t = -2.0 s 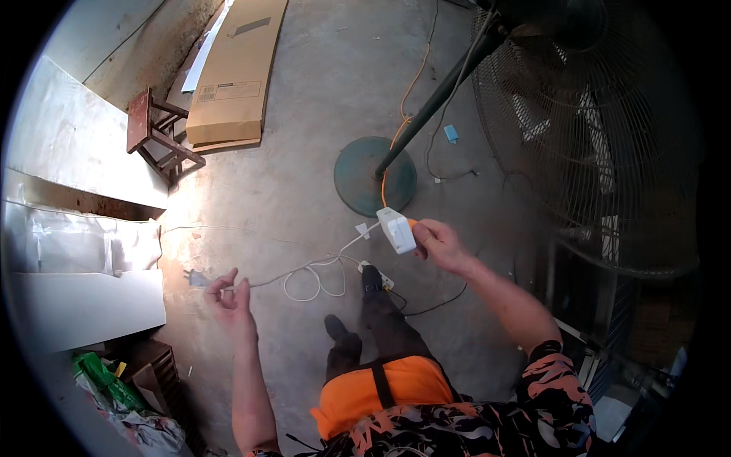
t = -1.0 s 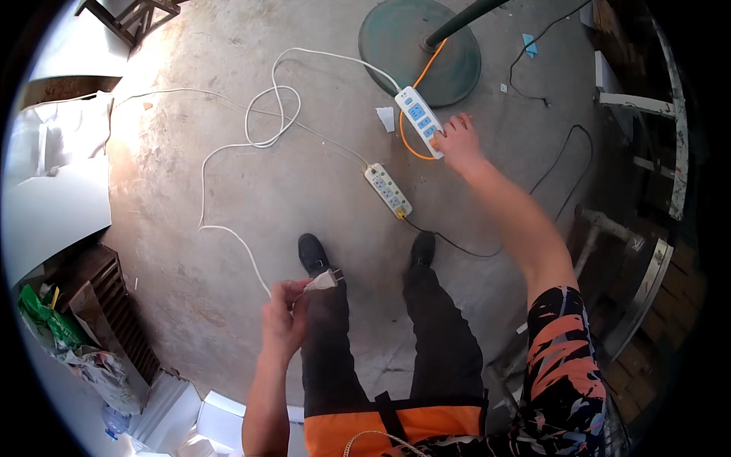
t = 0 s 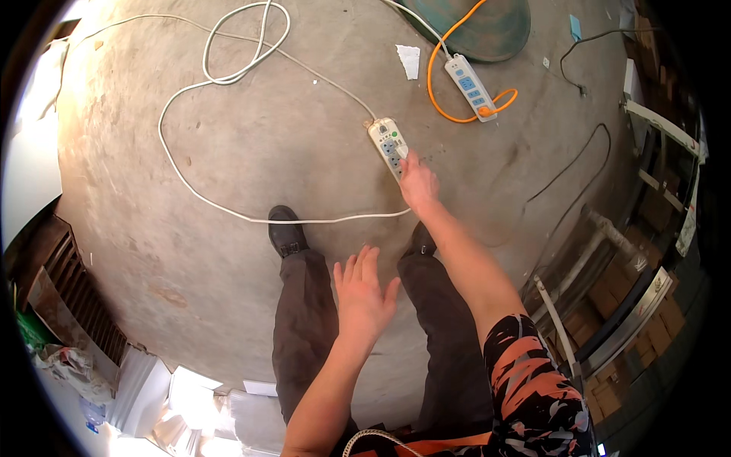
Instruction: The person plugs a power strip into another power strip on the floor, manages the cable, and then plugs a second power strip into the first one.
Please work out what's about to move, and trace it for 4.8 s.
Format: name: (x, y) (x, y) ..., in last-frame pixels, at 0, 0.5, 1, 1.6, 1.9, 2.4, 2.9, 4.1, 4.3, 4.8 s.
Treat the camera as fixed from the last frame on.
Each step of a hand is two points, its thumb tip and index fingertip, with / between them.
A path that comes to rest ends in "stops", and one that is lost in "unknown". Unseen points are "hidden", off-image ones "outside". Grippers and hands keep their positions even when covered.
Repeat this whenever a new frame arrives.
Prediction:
white cord with plug: (167, 143) (166, 146) (165, 147) (172, 103) (178, 97) (175, 98) (178, 96) (175, 100) (172, 95) (168, 104)
left hand: (393, 281)/(373, 250) (390, 282)/(372, 254) (395, 282)/(377, 253) (393, 274)/(375, 246) (399, 264)/(380, 234) (403, 265)/(385, 236) (404, 269)/(388, 240) (395, 264)/(377, 237) stops
right hand: (403, 161)/(411, 157) (396, 159)/(404, 165) (399, 153)/(405, 157) (385, 169)/(386, 164) (385, 169)/(386, 167) (387, 165)/(386, 164) (389, 168)/(390, 165) (391, 178)/(409, 167) (387, 174)/(403, 163) (386, 176)/(402, 165)

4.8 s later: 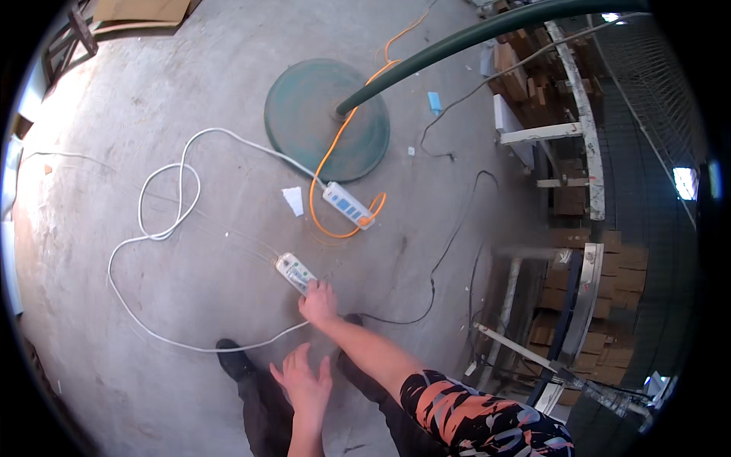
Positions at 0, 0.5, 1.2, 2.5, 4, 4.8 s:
white power strip with blue sockets: (348, 206) (348, 206) (348, 206) (348, 206) (377, 258) hidden
white cord with plug: (118, 248) (117, 246) (119, 243) (126, 236) (166, 315) hidden
orange power cord: (323, 160) (323, 160) (323, 160) (323, 160) (315, 208) hidden
left hand: (328, 363)/(309, 347) (326, 362)/(311, 348) (327, 362)/(314, 348) (312, 292)/(303, 288) outside unknown
right hand: (304, 297)/(314, 285) (307, 289)/(319, 277) (305, 291)/(309, 281) (306, 284)/(307, 282) (377, 277)/(388, 252) unknown

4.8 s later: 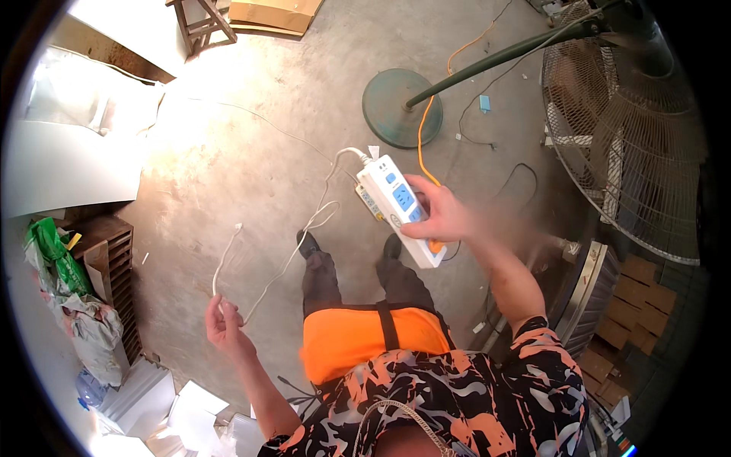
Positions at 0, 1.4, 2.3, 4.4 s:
white power strip with blue sockets: (402, 211) (257, 85) (262, 27) (485, 64)
white cord with plug: (280, 272) (330, 67) (292, 35) (497, 74)
orange power cord: (420, 137) (404, 96) (395, 52) (470, 41)
left hand: (226, 305)/(216, 296) (272, 54)/(275, 60) (282, 7)/(289, 15) (480, 62)/(478, 74)
right hand: (408, 228)/(403, 182) (266, 167)/(292, 135) (226, 61)/(261, 47) (474, 79)/(472, 79)

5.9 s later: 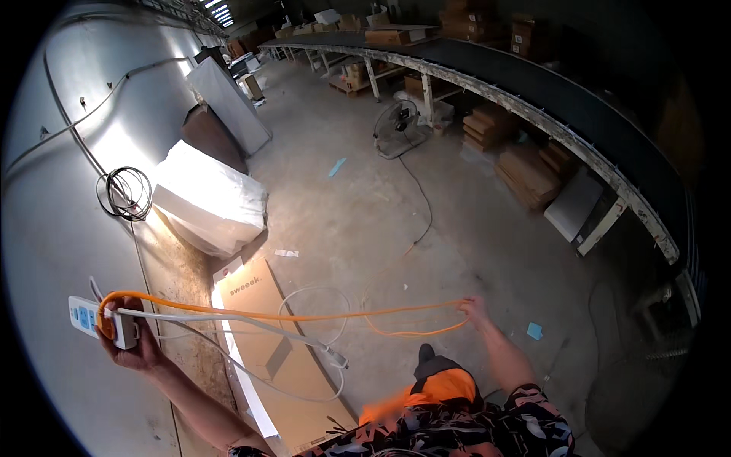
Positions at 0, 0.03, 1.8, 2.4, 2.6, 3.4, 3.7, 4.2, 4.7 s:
white power strip with blue sockets: (101, 321) (104, 325) (201, 87) (331, 119) (335, 110) (327, 110) (325, 110) (322, 79) (294, 92)
white cord with plug: (268, 328) (262, 325) (283, 147) (331, 112) (357, 100) (297, 104) (342, 111) hidden hidden
orange power cord: (297, 318) (293, 305) (321, 102) (348, 102) (348, 104) (294, 95) (336, 112) (327, 77) (318, 92)
small metal floor fan: (400, 128) (400, 128) (400, 128) (400, 128) (400, 128) (400, 128) (384, 117) (333, 73) (310, 82)
left hand: (96, 337)/(98, 305) (104, 335)/(107, 304) (215, 91)/(208, 92) (338, 117)/(341, 120) (339, 107)/(341, 113) (289, 68)/(284, 76) (323, 107)/(327, 113) (323, 79)/(327, 78) (298, 89)/(297, 94)
right hand: (447, 310)/(448, 306) (455, 291)/(455, 288) (390, 118)/(394, 119) (332, 102)/(336, 105) (341, 102)/(344, 106) (397, 132)/(396, 132) (379, 111)/(379, 110) (332, 73)/(333, 70) (303, 82)/(302, 84)

